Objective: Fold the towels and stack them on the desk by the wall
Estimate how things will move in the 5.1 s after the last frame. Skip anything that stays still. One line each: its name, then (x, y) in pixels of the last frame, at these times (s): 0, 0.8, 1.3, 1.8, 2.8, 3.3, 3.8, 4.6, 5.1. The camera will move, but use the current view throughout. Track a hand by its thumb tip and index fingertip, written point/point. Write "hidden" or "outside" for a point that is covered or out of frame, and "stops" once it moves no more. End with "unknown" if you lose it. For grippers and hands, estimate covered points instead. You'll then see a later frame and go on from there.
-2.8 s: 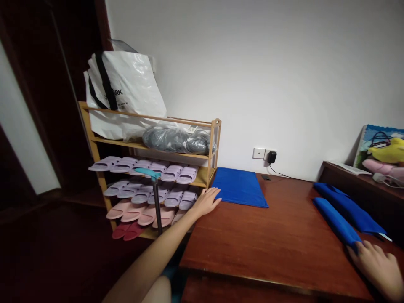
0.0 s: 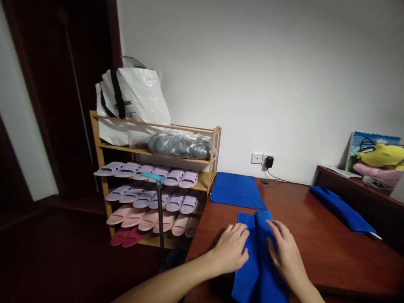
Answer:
long blue towel: (262, 256) (278, 263) (274, 253) (276, 258) (256, 253) (267, 255) (253, 254) (262, 254) (264, 247)
left hand: (248, 251)/(250, 237) (253, 257)/(253, 234) (248, 255)/(250, 235) (240, 252)/(245, 235) (207, 249)/(219, 244) (198, 245)/(214, 239) (192, 241)/(208, 228) (216, 246)/(222, 228) (215, 247)/(222, 227)
right hand: (268, 241)/(265, 225) (317, 250)/(308, 251) (251, 255)/(249, 238) (319, 254)/(304, 242) (271, 268)/(269, 246) (343, 267)/(326, 248) (301, 250)/(294, 232) (328, 259)/(316, 244) unknown

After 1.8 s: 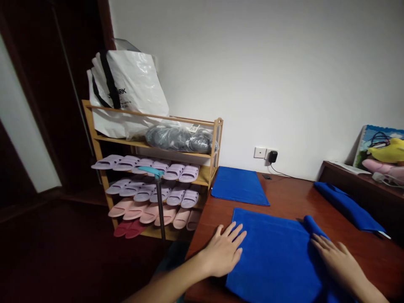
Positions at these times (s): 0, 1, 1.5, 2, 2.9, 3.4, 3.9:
long blue towel: (280, 257) (260, 252) (270, 253) (256, 253) (265, 252) (268, 246) (268, 241)
left hand: (242, 251)/(248, 233) (208, 247)/(220, 241) (198, 242)/(215, 236) (192, 238)/(209, 225) (217, 245)/(224, 225) (216, 245)/(224, 225) (223, 232)/(225, 215)
right hand: (325, 253)/(309, 240) (276, 267)/(273, 244) (349, 266)/(332, 246) (307, 250)/(300, 231) (333, 257)/(321, 242) unknown

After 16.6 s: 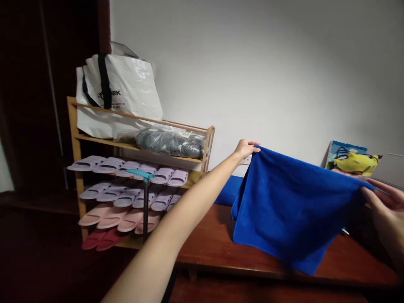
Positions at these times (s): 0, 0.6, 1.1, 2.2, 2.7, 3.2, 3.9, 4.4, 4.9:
long blue towel: (292, 206) (278, 204) (270, 196) (268, 192) (270, 220) (250, 228) (233, 227) (232, 217) (229, 222)
left hand: (261, 152)/(263, 147) (243, 149)/(236, 146) (236, 150)/(233, 149) (229, 149)/(227, 151) (209, 153)/(198, 165) (205, 172)/(197, 180) (210, 190)/(206, 186) (211, 186)/(211, 184) (225, 198)/(223, 191)
right hand: (363, 192)/(370, 182) (329, 164)/(332, 159) (321, 163)/(323, 157) (327, 166)/(328, 166) unknown

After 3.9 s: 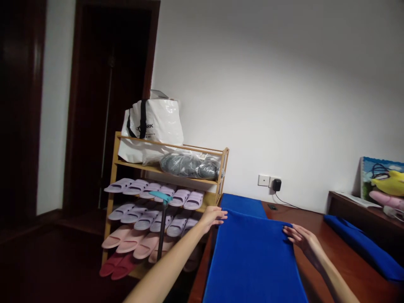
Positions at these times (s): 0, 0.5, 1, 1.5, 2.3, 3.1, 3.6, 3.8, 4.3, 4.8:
folded blue towel: (243, 207) (243, 207) (243, 207) (243, 207) (247, 223) (247, 237) (247, 235) (247, 235) hidden hidden
long blue towel: (254, 261) (252, 246) (250, 252) (251, 266) (255, 290) outside (257, 298) (259, 291) (272, 259) (272, 236)
left hand: (227, 214)/(223, 209) (228, 208)/(228, 206) (244, 223)/(241, 215) (244, 225)/(240, 216) (245, 245)/(241, 231) (241, 271)/(239, 253) (223, 254)/(221, 249) (225, 244)/(220, 244) (219, 195)/(216, 196) (225, 164)/(219, 165)
right hand: (295, 225)/(291, 224) (284, 219)/(281, 219) (259, 229)/(261, 221) unknown

